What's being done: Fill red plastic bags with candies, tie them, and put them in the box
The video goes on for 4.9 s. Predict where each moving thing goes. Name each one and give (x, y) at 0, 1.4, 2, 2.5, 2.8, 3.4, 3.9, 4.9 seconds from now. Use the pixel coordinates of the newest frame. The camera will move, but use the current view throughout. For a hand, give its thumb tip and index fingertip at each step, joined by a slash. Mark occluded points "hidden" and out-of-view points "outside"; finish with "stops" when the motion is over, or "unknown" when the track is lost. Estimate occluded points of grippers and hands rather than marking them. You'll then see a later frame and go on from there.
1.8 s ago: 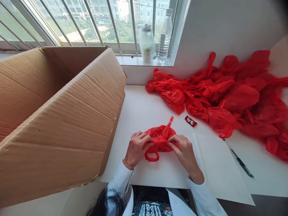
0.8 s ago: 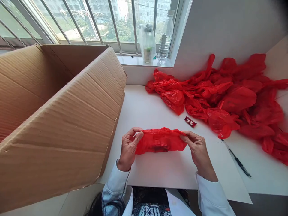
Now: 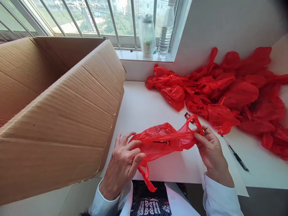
red plastic bag of candies: (162, 142) (164, 138) (163, 142) (159, 141) (164, 138) (166, 140) (167, 137) (164, 140)
left hand: (143, 152)/(139, 163) (149, 141)/(156, 134) (143, 147)/(151, 146) (147, 148)/(143, 137) (147, 144)/(150, 131) (156, 156)/(159, 144) (157, 146)/(158, 147) (146, 138)/(155, 131)
right hand: (195, 133)/(196, 128) (172, 162)/(169, 151) (171, 147)/(168, 145) (175, 151)/(171, 147) (181, 145)/(178, 142) (181, 144)/(179, 140) (179, 145)/(173, 141) (175, 138)/(177, 139)

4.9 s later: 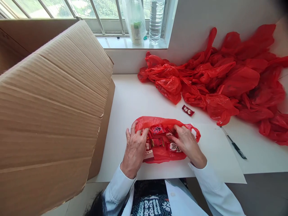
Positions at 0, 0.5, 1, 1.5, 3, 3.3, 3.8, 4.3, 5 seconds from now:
red plastic bag of candies: (161, 138) (160, 137) (161, 137) (163, 135) (164, 142) (160, 138) (163, 140) (160, 144) (160, 142)
small gold-ended candy: (156, 143) (156, 143) (156, 143) (156, 143) hidden hidden (151, 149) (161, 145) (173, 133)
left hand: (141, 138)/(150, 129) (134, 140)/(147, 129) (137, 136)/(142, 127) (149, 135)/(150, 131) (135, 159)/(150, 151) (131, 151)/(148, 136) (138, 152)/(147, 150) (130, 149)/(146, 134) (130, 145)/(144, 124)
right hand: (172, 134)/(174, 135) (160, 130)/(151, 125) (176, 136)/(168, 137) (176, 132)/(177, 133) (164, 149)/(155, 144) (163, 140)/(157, 138) (157, 152)/(151, 145) (162, 140)/(158, 137) (176, 131)/(172, 134)

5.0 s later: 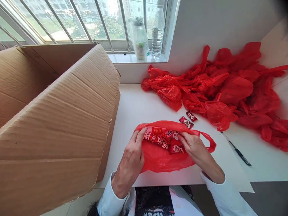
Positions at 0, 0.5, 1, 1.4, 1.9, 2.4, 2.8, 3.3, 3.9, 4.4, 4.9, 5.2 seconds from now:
red plastic bag of candies: (164, 146) (163, 144) (158, 141) (164, 142) (161, 143) (163, 141) (163, 163) (170, 149) (152, 165) (151, 163) (142, 176) (143, 161)
small gold-ended candy: (176, 136) (157, 141) (166, 144) (231, 145) (193, 120) hidden hidden hidden hidden (189, 127) stops
left hand: (136, 148)/(149, 128) (134, 148)/(146, 127) (132, 148)/(144, 127) (136, 149)/(152, 131) (138, 171)/(153, 158) (122, 170)/(131, 158) (56, 176)/(72, 173) (169, 160)/(149, 117) (147, 127)/(153, 138) (147, 156)/(152, 160) (131, 164)/(141, 153) (117, 185)/(126, 171)
right hand: (178, 136)/(175, 139) (158, 144)/(157, 138) (172, 142)/(163, 140) (203, 141)/(214, 141) (189, 122)/(191, 117) (204, 124)/(204, 125) (215, 73)/(209, 80) (180, 120)/(182, 120) (157, 126)/(160, 127) (158, 132)/(142, 134) (149, 140)/(142, 142) (169, 125)/(164, 127)

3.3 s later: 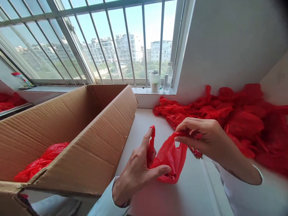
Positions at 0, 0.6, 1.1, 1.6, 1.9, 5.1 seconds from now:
red plastic bag of candies: (169, 160) (156, 172) (155, 170) (148, 178) (149, 174) (85, 118)
left hand: (170, 171)/(158, 135) (155, 143)/(159, 154) (154, 168)/(157, 171) (141, 168)/(149, 163) (128, 187)/(137, 177) (147, 167)/(153, 165)
right hand: (176, 139)/(178, 140) (163, 142)/(165, 144) (163, 147)/(151, 147) (156, 155)/(151, 155) (175, 148)/(171, 149) (171, 156)/(168, 158)

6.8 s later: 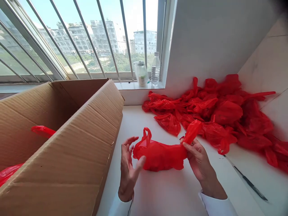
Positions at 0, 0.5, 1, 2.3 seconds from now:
red plastic bag of candies: (160, 155) (164, 157) (159, 162) (168, 163)
left hand: (146, 153)/(136, 138) (135, 147)/(135, 142) (131, 166)/(123, 153) (145, 179)/(147, 160)
right hand: (184, 142)/(185, 140) (196, 146)/(196, 144) (189, 170)/(175, 169) (193, 155)/(187, 160)

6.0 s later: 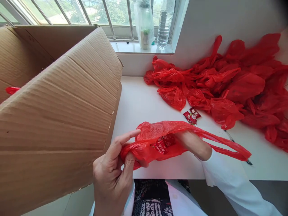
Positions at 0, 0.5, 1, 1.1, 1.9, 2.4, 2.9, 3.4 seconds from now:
red plastic bag of candies: (163, 140) (164, 145) (168, 144) (172, 148) (189, 148) (170, 158) (163, 159) (162, 141)
left hand: (132, 148)/(138, 134) (142, 155)/(134, 130) (160, 179)/(146, 132) (160, 156)/(161, 136) (183, 128)/(182, 144) (183, 133)/(183, 138) (166, 142)/(169, 151) (134, 151)/(149, 150)

